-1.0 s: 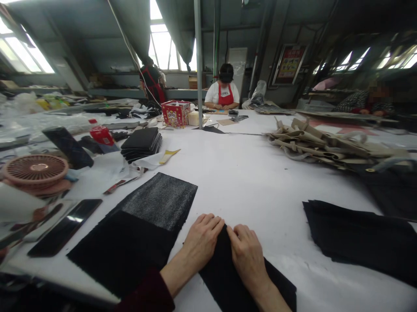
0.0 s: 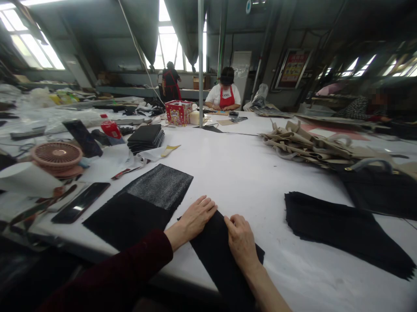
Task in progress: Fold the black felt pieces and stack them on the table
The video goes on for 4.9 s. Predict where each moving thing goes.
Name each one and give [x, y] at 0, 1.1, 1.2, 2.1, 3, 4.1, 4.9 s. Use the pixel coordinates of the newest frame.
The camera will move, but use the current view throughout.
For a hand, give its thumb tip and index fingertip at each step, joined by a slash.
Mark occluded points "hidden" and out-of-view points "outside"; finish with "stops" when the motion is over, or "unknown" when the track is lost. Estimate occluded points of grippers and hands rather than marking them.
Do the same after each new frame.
black felt piece: [218, 251] [225, 263] [226, 265] [230, 266] [232, 275] [232, 273] [228, 263]
left hand: [209, 217]/[218, 208] [215, 224]/[227, 217] [215, 225]/[229, 218] [222, 232]/[237, 227] [231, 243]/[251, 242] [233, 245]/[254, 244] [230, 246]/[246, 238]
right hand: [230, 224]/[224, 218] [245, 240]/[236, 231] [246, 241]/[237, 233] [255, 252]/[246, 243] [263, 261]/[253, 251] [271, 264]/[257, 242] [259, 265]/[247, 240]

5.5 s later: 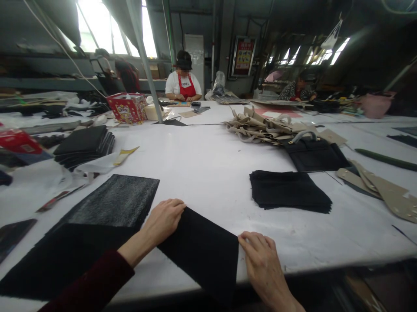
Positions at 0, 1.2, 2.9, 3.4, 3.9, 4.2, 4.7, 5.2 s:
black felt piece: [201, 248] [282, 221] [289, 190] stops
black felt piece: [68, 263] hidden [63, 264] [56, 269] [44, 278] [187, 241] [190, 245] [184, 239]
left hand: [181, 212]/[188, 208] [278, 189]/[277, 188] [100, 247]/[109, 246] unknown
right hand: [252, 249]/[236, 236] [321, 194]/[314, 188] [139, 245]/[126, 247] [132, 242]/[119, 245] [155, 213]/[149, 221] [195, 206]/[194, 216] [192, 208]/[187, 207] [190, 212]/[184, 206]

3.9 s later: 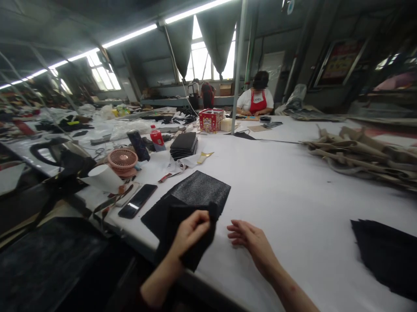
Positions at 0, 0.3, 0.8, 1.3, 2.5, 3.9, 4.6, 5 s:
black felt piece: [185, 234] [279, 269] [270, 270] [264, 257] [261, 255] [268, 263] [278, 279] [284, 288]
left hand: [207, 223]/[207, 227] [297, 286]/[304, 285] [252, 232]/[254, 234] [251, 231]/[259, 222] [247, 225]/[253, 211] [248, 226]/[258, 220] [253, 236]/[262, 228] [254, 241]/[267, 233]
right hand: [240, 221]/[230, 224] [281, 233]/[275, 242] [267, 231]/[261, 226] [265, 234]/[258, 225] [265, 235]/[257, 227] [264, 234]/[257, 228] [278, 247]/[268, 237] [291, 259]/[278, 246]

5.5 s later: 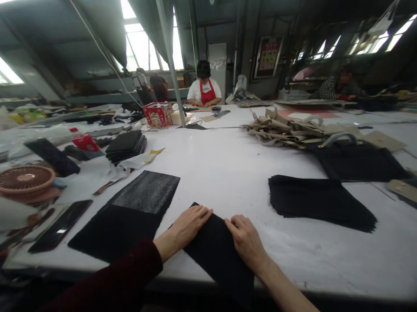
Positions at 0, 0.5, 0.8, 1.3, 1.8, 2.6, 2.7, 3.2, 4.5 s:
black felt piece: [218, 251] [221, 252] [222, 252] [225, 254] [228, 253] [231, 245] [230, 245] [226, 245] [276, 234]
left hand: [202, 221]/[215, 212] [208, 225]/[224, 218] [211, 227]/[229, 221] [220, 233]/[236, 225] [225, 237]/[242, 230] [221, 238]/[245, 232] [222, 238]/[245, 232] [223, 240]/[248, 233] [250, 222]/[253, 222]
right hand: [232, 227]/[224, 222] [241, 234]/[232, 227] [245, 236]/[237, 230] [250, 239]/[241, 232] [254, 242]/[247, 236] [260, 244]/[250, 233] [261, 243]/[250, 229] [264, 252]/[253, 238] [288, 241]/[279, 226]

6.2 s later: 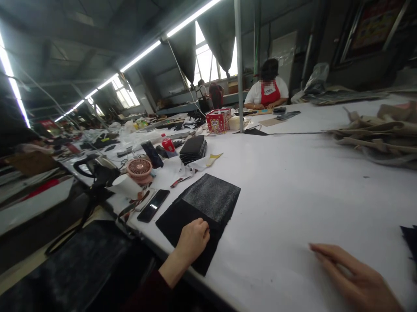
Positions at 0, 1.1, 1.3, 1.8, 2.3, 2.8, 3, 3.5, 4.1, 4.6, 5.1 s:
black felt piece: [188, 229] [174, 231] [170, 232] [324, 303] [297, 285] [287, 271] [284, 263] [280, 256] [278, 254] stops
right hand: [322, 262]/[314, 252] [216, 237]/[209, 235] [237, 228]/[229, 230] [318, 263]/[308, 255] [294, 239]/[289, 233] [293, 240]/[285, 231] [293, 240]/[284, 230] stops

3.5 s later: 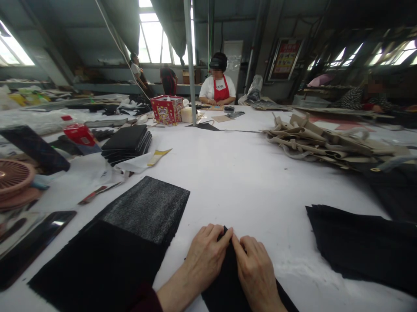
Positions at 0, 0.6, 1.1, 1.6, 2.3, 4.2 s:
black felt piece: [229, 284] [228, 283] [227, 281] [227, 281] [227, 283] outside
left hand: [223, 244]/[234, 231] [223, 242]/[233, 229] [221, 245]/[231, 235] [221, 245]/[232, 232] [220, 243]/[227, 229] [229, 261]/[242, 254]

